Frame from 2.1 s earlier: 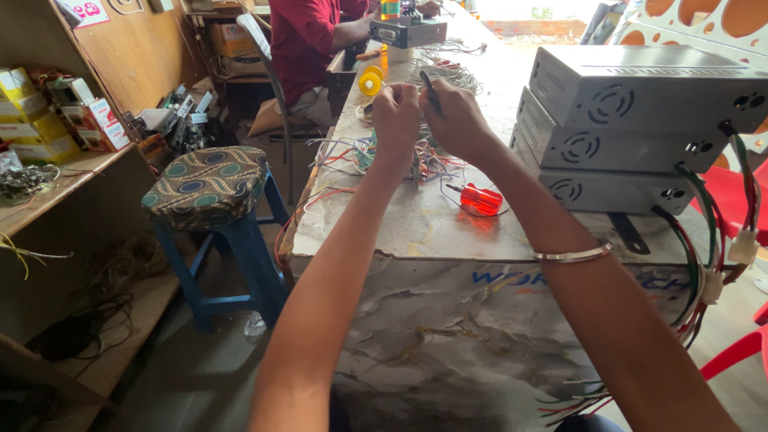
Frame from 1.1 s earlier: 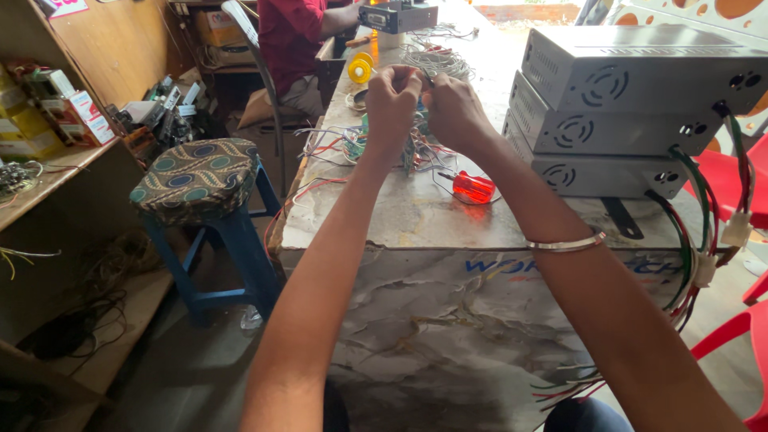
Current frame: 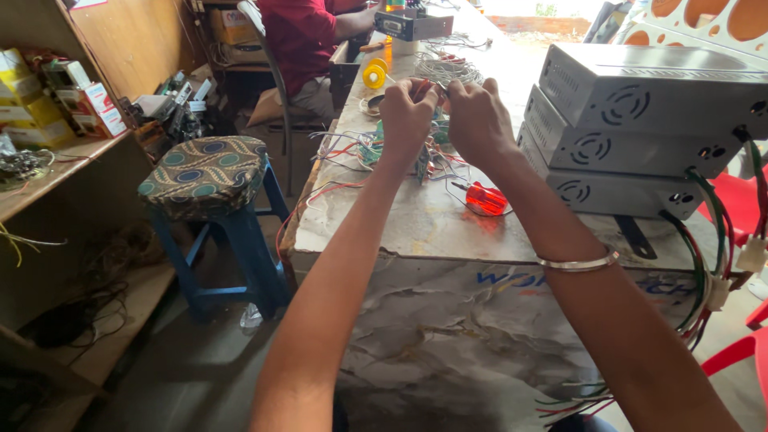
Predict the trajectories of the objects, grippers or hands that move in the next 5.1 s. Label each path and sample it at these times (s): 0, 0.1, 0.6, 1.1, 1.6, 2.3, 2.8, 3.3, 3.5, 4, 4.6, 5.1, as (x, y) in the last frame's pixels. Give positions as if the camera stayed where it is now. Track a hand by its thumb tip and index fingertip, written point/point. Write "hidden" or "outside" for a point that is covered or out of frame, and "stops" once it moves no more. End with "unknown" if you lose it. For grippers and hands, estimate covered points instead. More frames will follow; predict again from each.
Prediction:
dark-handled wire cutter: (445, 94) (444, 93) (451, 95) (453, 104) (476, 98) (468, 91) (461, 93) (460, 96) (462, 99) (455, 96) (501, 99) (477, 82)
small green circuit board with wires: (422, 162) (422, 161) (417, 169) (424, 161) (426, 162) (425, 163) (426, 164) (428, 165) (424, 164) (443, 155) (454, 119) (430, 157)
left hand: (434, 87)/(429, 88) (435, 86)/(429, 87) (454, 107)/(446, 99) (435, 106)/(438, 91) (440, 80)/(428, 79) (444, 92)/(443, 86) (443, 91)/(445, 87) (447, 92)/(445, 83) (458, 94)/(447, 88) (463, 105)/(442, 102) (445, 88)/(427, 90) (426, 87)/(423, 74)
right hand: (454, 109)/(454, 97) (451, 106)/(453, 99) (451, 101)/(456, 109) (448, 117)/(438, 109) (455, 94)/(456, 101) (461, 94)/(459, 94) (457, 100)/(455, 92) (462, 107)/(473, 108) (459, 106)/(474, 111) (445, 108)/(473, 121) (471, 86)/(471, 106) (452, 79)/(445, 79)

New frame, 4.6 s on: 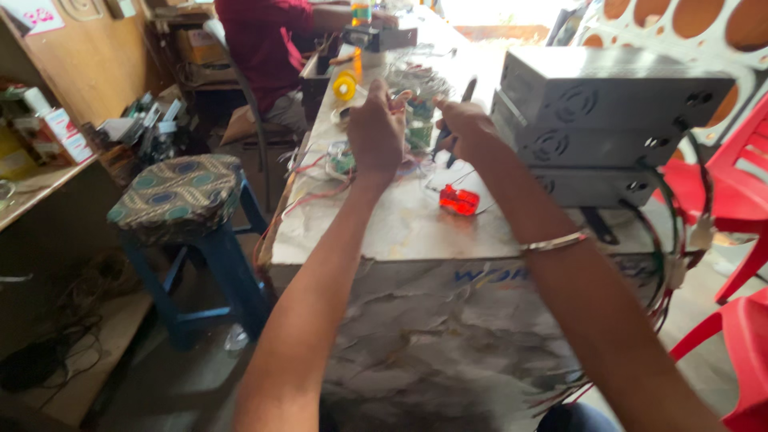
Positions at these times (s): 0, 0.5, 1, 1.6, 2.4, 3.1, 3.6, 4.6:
dark-handled wire cutter: (463, 106) (438, 90) (437, 90) (435, 88) (424, 107) (420, 106) (423, 97) (419, 115)
small green circuit board with wires: (419, 126) (399, 165) (397, 163) (397, 162) (399, 160) (398, 162) (400, 162) (407, 163)
left hand: (408, 97)/(391, 100) (389, 97)/(386, 85) (395, 91)/(394, 94) (397, 88)/(393, 94) (398, 86)/(396, 87) (405, 87)/(406, 89) (413, 86)/(409, 91) (419, 107)/(413, 106)
right hand: (434, 94)/(435, 114) (414, 88)/(408, 89) (405, 92)/(403, 89) (410, 90)/(411, 89) (416, 116)/(414, 118) (417, 115)/(414, 117) (424, 108)/(433, 84) (410, 109)/(425, 104)

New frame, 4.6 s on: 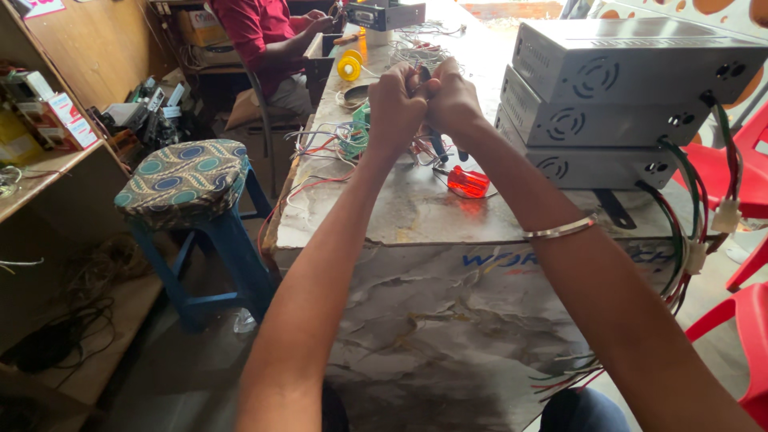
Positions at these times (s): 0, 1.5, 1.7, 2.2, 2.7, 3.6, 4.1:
dark-handled wire cutter: (427, 94) (432, 70) (431, 70) (424, 76) (424, 78) (467, 79) (443, 98)
small green circuit board with wires: (414, 144) (406, 141) (407, 139) (407, 141) (405, 143) (422, 118) (419, 91)
left hand: (427, 84)/(420, 83) (409, 63)/(403, 60) (406, 63)/(401, 65) (411, 65)/(406, 66) (409, 65)/(404, 67) (409, 61)/(382, 79) (395, 63)/(393, 64)
right hand: (417, 87)/(433, 81) (429, 91)/(429, 71) (431, 83)/(427, 76) (429, 90)/(426, 86) (425, 93)/(430, 95) (440, 78)/(454, 92) (430, 115)/(433, 116)

